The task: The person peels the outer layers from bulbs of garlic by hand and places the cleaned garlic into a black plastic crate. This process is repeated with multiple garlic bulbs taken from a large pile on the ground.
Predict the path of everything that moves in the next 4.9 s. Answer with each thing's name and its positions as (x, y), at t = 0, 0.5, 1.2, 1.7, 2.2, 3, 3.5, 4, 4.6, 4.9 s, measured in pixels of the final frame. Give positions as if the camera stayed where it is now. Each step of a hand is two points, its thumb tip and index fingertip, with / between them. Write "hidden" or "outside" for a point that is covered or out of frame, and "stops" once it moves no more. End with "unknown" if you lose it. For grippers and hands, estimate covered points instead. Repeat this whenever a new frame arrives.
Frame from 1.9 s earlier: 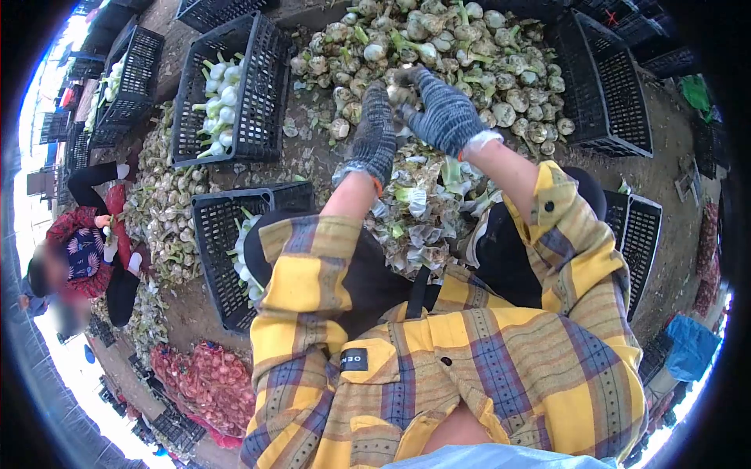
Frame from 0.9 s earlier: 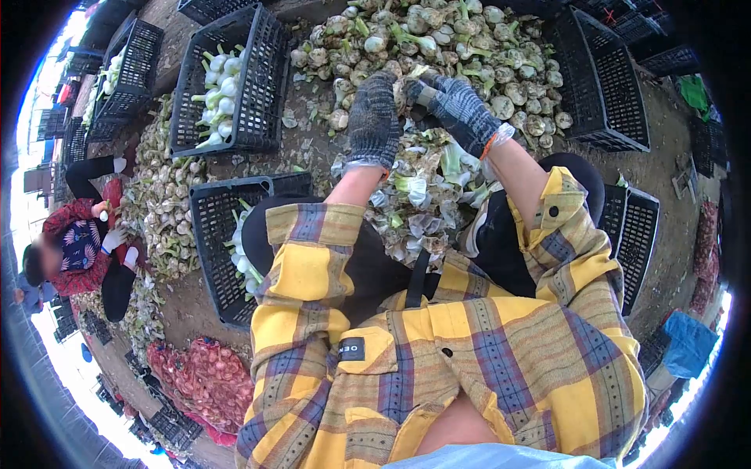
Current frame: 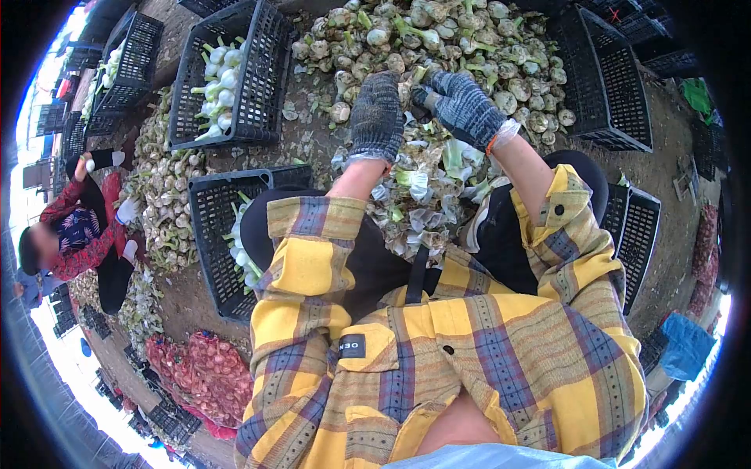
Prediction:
garlic bulb: (402, 90) (401, 86) (419, 94) (416, 89) (395, 86) (376, 93) (398, 98) (218, 216) hidden hidden
left hand: (388, 97)/(389, 76) (411, 79)/(401, 80) (410, 77)/(416, 83) (401, 75)/(417, 79) (387, 71)/(394, 70) (343, 60)/(362, 63) (368, 65)/(383, 75) (215, 190)/(208, 191) (400, 79)/(400, 81) (397, 82)/(396, 86)
right hand: (414, 94)/(414, 91) (424, 89)/(421, 88) (430, 83)/(428, 76) (434, 85)/(429, 88) (439, 76)/(427, 75) (413, 103)/(409, 106) (424, 93)/(413, 98) (462, 138)/(465, 130) (477, 113)/(477, 103) (481, 103)/(482, 97)

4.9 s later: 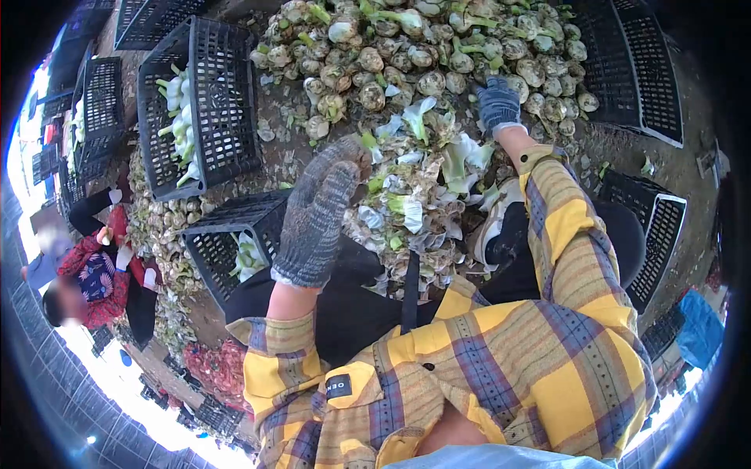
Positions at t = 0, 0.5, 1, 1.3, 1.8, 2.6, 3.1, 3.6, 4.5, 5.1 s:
garlic bulb: hidden (391, 167) (402, 186) (401, 185) (406, 169) (411, 176) (391, 185) (347, 186) (396, 205) (402, 214)
left hand: (344, 168)/(353, 149) (352, 141)/(375, 131) (374, 188)/(368, 152) (381, 187)/(373, 153) (396, 165)/(390, 146) (399, 178)/(409, 162) (363, 159)/(370, 148) (280, 159)/(324, 146) (375, 177)/(370, 143) (398, 197)/(396, 167)
right hand: (482, 95)/(483, 86) (411, 147)/(404, 137) (412, 170)/(416, 173) (416, 170)/(427, 168) (426, 145)/(423, 133) (437, 153)/(433, 140) (428, 180)/(416, 161) (417, 224)/(440, 205) (424, 202)/(408, 194) (419, 195)/(414, 193)

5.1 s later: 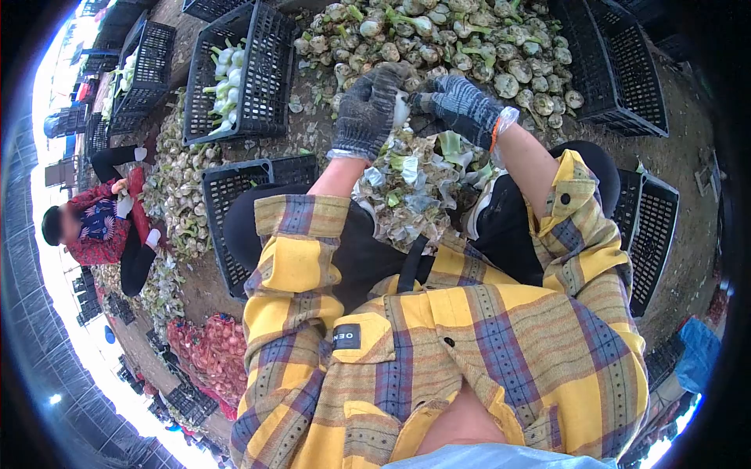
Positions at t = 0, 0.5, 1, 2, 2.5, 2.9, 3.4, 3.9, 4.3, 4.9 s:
garlic bulb: (399, 109) (390, 95) (382, 94) (371, 88) (378, 96) (270, 108) (255, 163) (245, 215) (240, 253) (240, 253)
garlic bulb: hidden hidden hidden hidden hidden hidden hidden (526, 95) (432, 94) (409, 96)
left hand: (395, 77)/(396, 72) (370, 65)/(382, 77) (363, 64)/(370, 72) (340, 64)/(365, 68) (353, 64)/(374, 74) (268, 94)/(269, 90) (182, 184)/(179, 178) (370, 82)/(368, 78) (399, 74)/(407, 74) (395, 78)/(386, 68)
right hand: (413, 98)/(410, 105) (428, 77)/(432, 78) (430, 72)/(427, 71) (398, 74)/(398, 83) (396, 92)/(396, 87) (441, 124)/(449, 115) (519, 96)/(534, 86) (535, 92)/(544, 92) (471, 68)/(467, 76) (422, 85)/(432, 111)

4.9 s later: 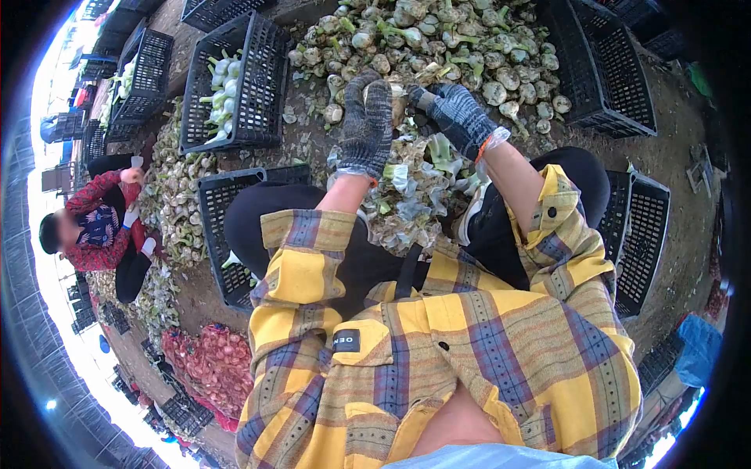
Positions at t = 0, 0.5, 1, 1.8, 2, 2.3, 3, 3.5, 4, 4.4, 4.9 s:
garlic bulb: (395, 104) (397, 104) (393, 112) (401, 110) (391, 106) (404, 111) (401, 109) (380, 108) (351, 114) (388, 134) (391, 139)
left hand: (381, 87)/(373, 78) (376, 86)/(370, 82) (360, 81)/(389, 88) (391, 93)/(389, 89) (399, 101)/(397, 98) (391, 102)/(402, 105) (385, 104)/(375, 96) (347, 88)/(373, 95) (312, 93)/(334, 92) (373, 98)/(373, 102) (384, 103)/(385, 101)
right hand: (407, 94)/(417, 118) (412, 101)/(418, 112) (406, 98)/(412, 103) (423, 95)/(422, 97) (424, 95)/(426, 96) (426, 98)/(424, 97) (424, 103)/(426, 91) (417, 94)/(408, 96) (410, 149)/(420, 116) (394, 117)/(406, 122) (406, 128)/(413, 122)

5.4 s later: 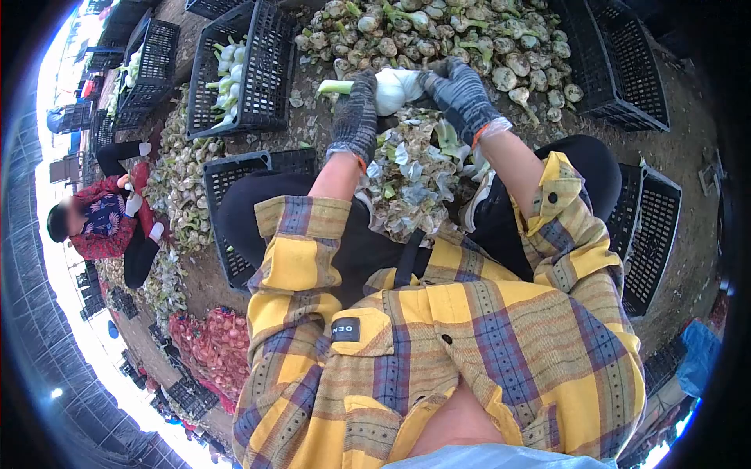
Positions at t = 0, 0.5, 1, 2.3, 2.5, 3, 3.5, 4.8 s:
garlic bulb: (388, 91) (381, 100) (364, 100) hidden hidden hidden hidden hidden
garlic bulb: (519, 96) (519, 96) (519, 96) (519, 96) (519, 96) (508, 98) (477, 84) (343, 87)
left hand: (367, 73)/(377, 81) (356, 73)/(370, 77) (337, 79)/(361, 76) (350, 61)/(365, 64) (350, 58)/(366, 61) (342, 60)/(359, 64) (351, 70)/(358, 70) (349, 85)/(344, 67)
right hand: (420, 75)/(429, 75) (398, 96)/(402, 88) (408, 116)/(411, 97) (517, 117)/(537, 117) (514, 117)/(533, 115) (501, 111)/(514, 109) (486, 78)/(488, 79) (358, 75)/(365, 87)

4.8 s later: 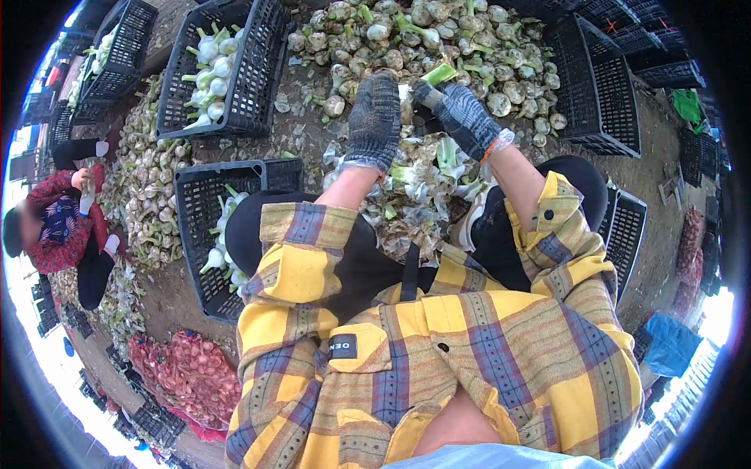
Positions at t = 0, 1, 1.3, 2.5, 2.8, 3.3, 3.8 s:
garlic bulb: (406, 103) (407, 105) (402, 105) (375, 92) (365, 95) (400, 113) (397, 101)
left hand: (392, 99)/(387, 77) (402, 83)/(399, 89) (397, 81)/(406, 90) (362, 74)/(370, 77) (333, 65)/(355, 72) (389, 77)/(396, 81) (386, 76)/(377, 81)
right hand: (414, 93)/(411, 106) (425, 93)/(427, 92) (425, 88)/(426, 90) (447, 75)/(434, 77) (420, 124)/(430, 102) (414, 99)/(411, 115) (431, 91)/(430, 92)

